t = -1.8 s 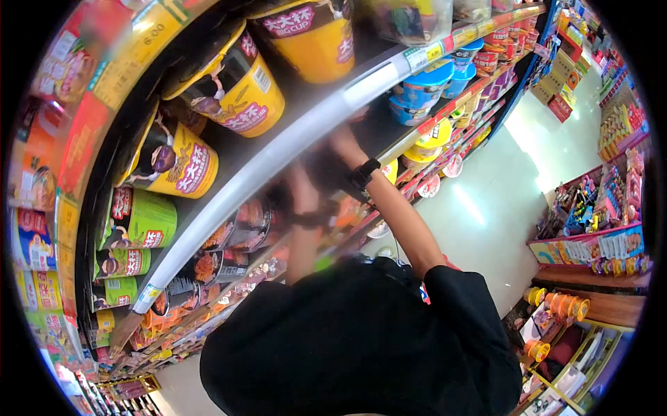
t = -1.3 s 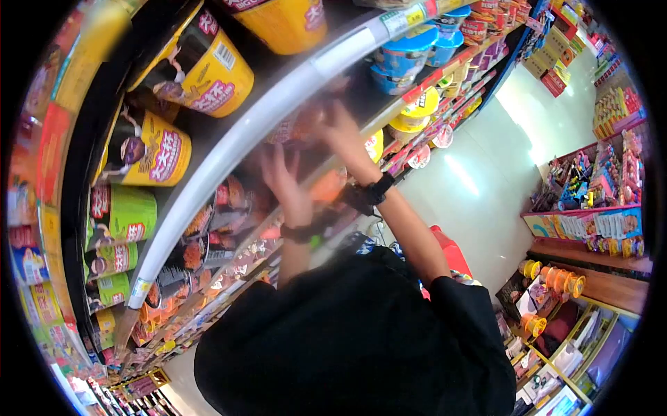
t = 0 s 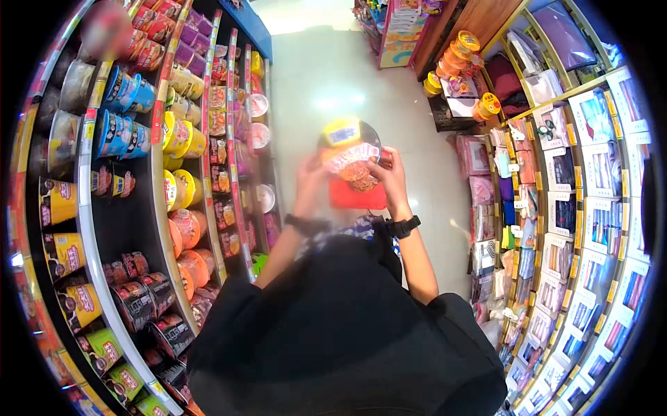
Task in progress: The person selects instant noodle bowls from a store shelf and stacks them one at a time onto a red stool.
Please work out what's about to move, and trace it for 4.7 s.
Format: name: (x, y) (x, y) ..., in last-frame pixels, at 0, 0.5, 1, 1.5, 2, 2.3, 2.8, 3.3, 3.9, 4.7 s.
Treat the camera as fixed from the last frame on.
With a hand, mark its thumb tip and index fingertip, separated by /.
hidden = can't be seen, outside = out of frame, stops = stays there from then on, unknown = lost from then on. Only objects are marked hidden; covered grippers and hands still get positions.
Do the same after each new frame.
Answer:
dark noodle bowl with yellow lid label: (350, 149) (365, 165) (364, 164) (364, 164) (364, 164) (364, 164) (364, 164) (364, 164) hidden hidden
dark noodle bowl with yellow lid label: (123, 184) (123, 184) (123, 184) (123, 184) (123, 184) (120, 183) hidden hidden (158, 209) (333, 149)
left hand: (331, 166)/(326, 153) (347, 175)/(343, 161) (311, 175)/(304, 161) (180, 208)/(173, 203) (116, 219)/(110, 217) (104, 211)/(103, 208) (131, 210)/(122, 209) (110, 229)/(107, 225) (147, 246)/(148, 237) (302, 158)/(302, 139)
right hand: (370, 163)/(379, 148) (379, 181)/(389, 163) (384, 177)/(401, 159) (317, 139)/(326, 120) (123, 195)/(117, 180) (107, 191)/(101, 173) (92, 186)/(94, 181) (93, 205)/(87, 191) (157, 211)/(147, 190) (357, 167)/(369, 156)

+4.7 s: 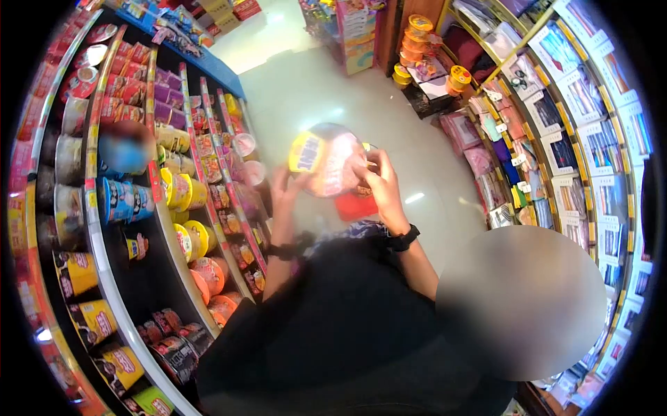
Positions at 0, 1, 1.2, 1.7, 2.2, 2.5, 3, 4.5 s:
dark noodle bowl with yellow lid label: (328, 160) (366, 165) (365, 165) (366, 164) (363, 162) (364, 169) stops
dark noodle bowl with yellow lid label: (137, 246) (137, 246) (137, 246) (137, 246) (137, 246) (137, 246) (137, 246) (143, 271)
left hand: (302, 174)/(297, 158) (346, 173)/(338, 154) (345, 173)/(337, 154) (348, 171)/(341, 150) (284, 188)/(274, 174) (212, 237)/(205, 228) (143, 276)/(137, 274) (151, 300)/(149, 295)
right hand: (355, 168)/(363, 155) (380, 174)/(390, 165) (380, 175)/(389, 166) (380, 178)/(392, 167) (356, 168)/(357, 159) (266, 199)/(262, 193) (159, 248)/(157, 241) (154, 258)/(146, 239)

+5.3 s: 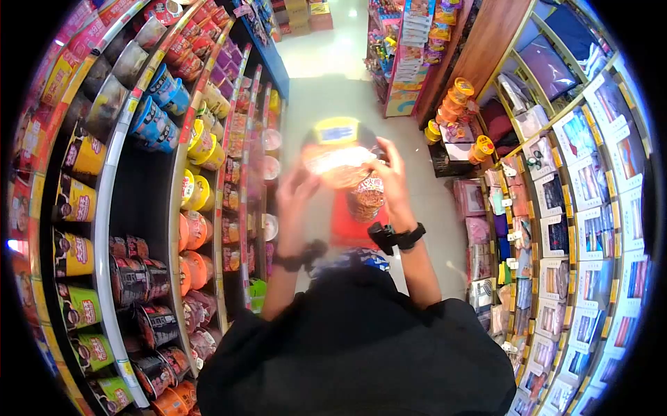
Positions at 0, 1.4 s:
dark noodle bowl with yellow lid label: (340, 153) (375, 167)
left hand: (316, 174)/(305, 155) (346, 205)/(337, 184)
right hand: (368, 160)/(374, 140) (417, 172)/(413, 162)

